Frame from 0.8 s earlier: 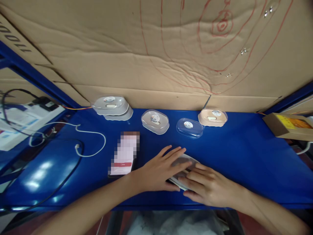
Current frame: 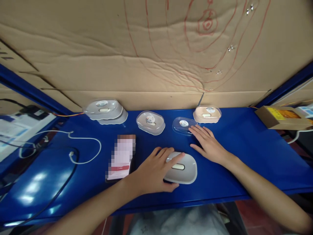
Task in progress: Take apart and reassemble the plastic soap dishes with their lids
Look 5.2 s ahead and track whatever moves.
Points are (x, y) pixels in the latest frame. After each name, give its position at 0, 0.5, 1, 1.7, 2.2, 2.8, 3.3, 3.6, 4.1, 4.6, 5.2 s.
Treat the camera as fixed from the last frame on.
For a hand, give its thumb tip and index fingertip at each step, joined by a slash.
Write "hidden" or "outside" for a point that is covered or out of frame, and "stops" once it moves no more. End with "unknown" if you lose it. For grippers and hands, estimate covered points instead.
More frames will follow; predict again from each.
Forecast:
grey soap dish tray: (179, 168) (179, 162) (178, 159) (176, 162) (176, 162) (176, 163) (175, 161) (176, 161) (177, 160) (176, 151) (174, 122)
clear soap dish lid with sticker: (185, 126) (187, 139) (179, 155) (177, 157) (177, 157) (176, 157) (175, 156) (176, 156) (177, 155) (176, 147) (173, 118)
left hand: (176, 184)/(183, 155) (177, 177)/(183, 151) (177, 172)/(183, 150) (174, 177)/(179, 153) (174, 179)/(179, 150) (176, 176)/(180, 148) (175, 175)/(179, 146) (173, 172)/(180, 146) (171, 170)/(179, 147) (169, 158)/(175, 144) (171, 159)/(176, 154)
right hand: (192, 144)/(188, 129) (191, 147)/(188, 136) (186, 170)/(179, 154) (185, 172)/(178, 159) (185, 172)/(178, 159) (184, 170)/(176, 157) (183, 169)/(173, 156) (184, 168)/(173, 155) (183, 170)/(174, 155) (187, 170)/(180, 164) (187, 152)/(181, 138)

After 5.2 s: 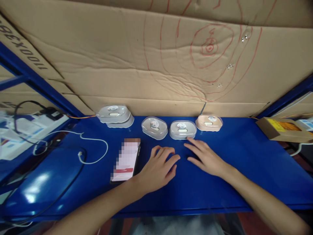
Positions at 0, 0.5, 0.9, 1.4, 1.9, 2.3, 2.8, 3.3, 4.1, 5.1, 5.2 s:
pink soap dish tray: (209, 124) (208, 132) (196, 146) (184, 169) (187, 176) (183, 171) (183, 165) (187, 154) (183, 158) (181, 153) (181, 151)
cream soap dish base: hidden hidden hidden (183, 172) (187, 178) (184, 177) (183, 175) (188, 177) (187, 193) (184, 185) (185, 185)
clear soap dish lid with sticker: (210, 121) (209, 129) (198, 143) (185, 164) (188, 145) (190, 135) stops
left hand: (174, 164)/(179, 159) (173, 163)/(175, 161) (174, 165)/(179, 156) (178, 190)/(184, 151) (177, 193)/(185, 176) (178, 191)/(185, 167) (177, 183)/(185, 160) (183, 192)/(185, 166) (185, 218)/(181, 203) (181, 202)/(191, 171) (182, 203)/(192, 173)
right hand: (189, 158)/(184, 145) (207, 138)/(208, 131) (198, 156)/(195, 146) (192, 178)/(184, 159) (192, 156)/(189, 143) (193, 178)/(184, 157) (189, 179)/(180, 159) (199, 163)/(191, 158) (188, 176)/(182, 163) (188, 169)/(180, 163) (188, 166)/(181, 162)

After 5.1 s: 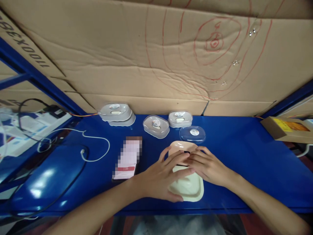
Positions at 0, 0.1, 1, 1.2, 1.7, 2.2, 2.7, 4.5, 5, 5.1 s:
pink soap dish tray: (183, 152) (184, 150) (185, 161) (185, 161) (182, 159) (180, 156) (179, 155) hidden hidden hidden
cream soap dish base: (186, 184) (187, 184) (184, 169) (183, 168) (182, 165) (180, 161) (179, 157) hidden hidden hidden
left hand: (183, 201)/(193, 171) (183, 202)/(194, 173) (181, 177)/(190, 159) (181, 175)/(187, 156) (181, 173)/(183, 153) (179, 169)/(181, 148) (177, 168)/(180, 148) unknown
right hand: (190, 168)/(182, 163) (190, 165)/(183, 161) (186, 178)/(179, 176) (188, 177)/(177, 175) (188, 175)/(182, 174) (189, 171)/(183, 172) (189, 168)/(183, 165) unknown

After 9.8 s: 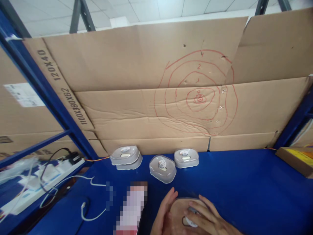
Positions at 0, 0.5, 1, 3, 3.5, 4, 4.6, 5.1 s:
pink soap dish tray: (187, 221) (186, 217) (199, 199) (215, 163) stops
clear soap dish lid with sticker: (189, 217) (188, 215) (201, 195) (215, 160) stops
grey soap dish tray: (162, 170) (162, 170) (162, 170) hidden hidden hidden (199, 230) (203, 205)
clear soap dish lid with sticker: (162, 166) (162, 166) (162, 166) hidden hidden (187, 178) stops
right hand: outside/(180, 234) outside/(183, 223) (202, 209)/(195, 199) unknown

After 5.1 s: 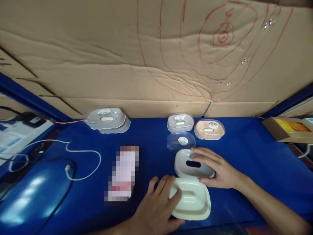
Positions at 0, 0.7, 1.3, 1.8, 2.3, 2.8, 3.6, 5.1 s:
grey soap dish tray: (194, 164) (185, 167) (183, 161) (179, 176) (179, 177) (183, 176) (181, 178) (181, 172)
cream soap dish base: (190, 198) (189, 206) (180, 189) (182, 189) (177, 189) (183, 180) (181, 180) hidden
clear soap dish lid with sticker: (181, 142) (181, 142) (181, 142) (181, 142) (181, 142) (181, 142) (187, 143) (183, 169)
left hand: (182, 223)/(181, 191) (187, 231)/(184, 196) (170, 177)/(175, 170) (183, 197)/(177, 191) (176, 201)/(182, 172) (175, 196)/(185, 176) (174, 196)/(182, 178) (175, 188)/(169, 155)
right hand: (199, 180)/(191, 161) (202, 212)/(193, 192) (191, 202)/(186, 197) (193, 190)/(186, 177) (192, 188)/(183, 185) (197, 171)/(188, 157) (200, 152)/(196, 144) (192, 184)/(185, 168)

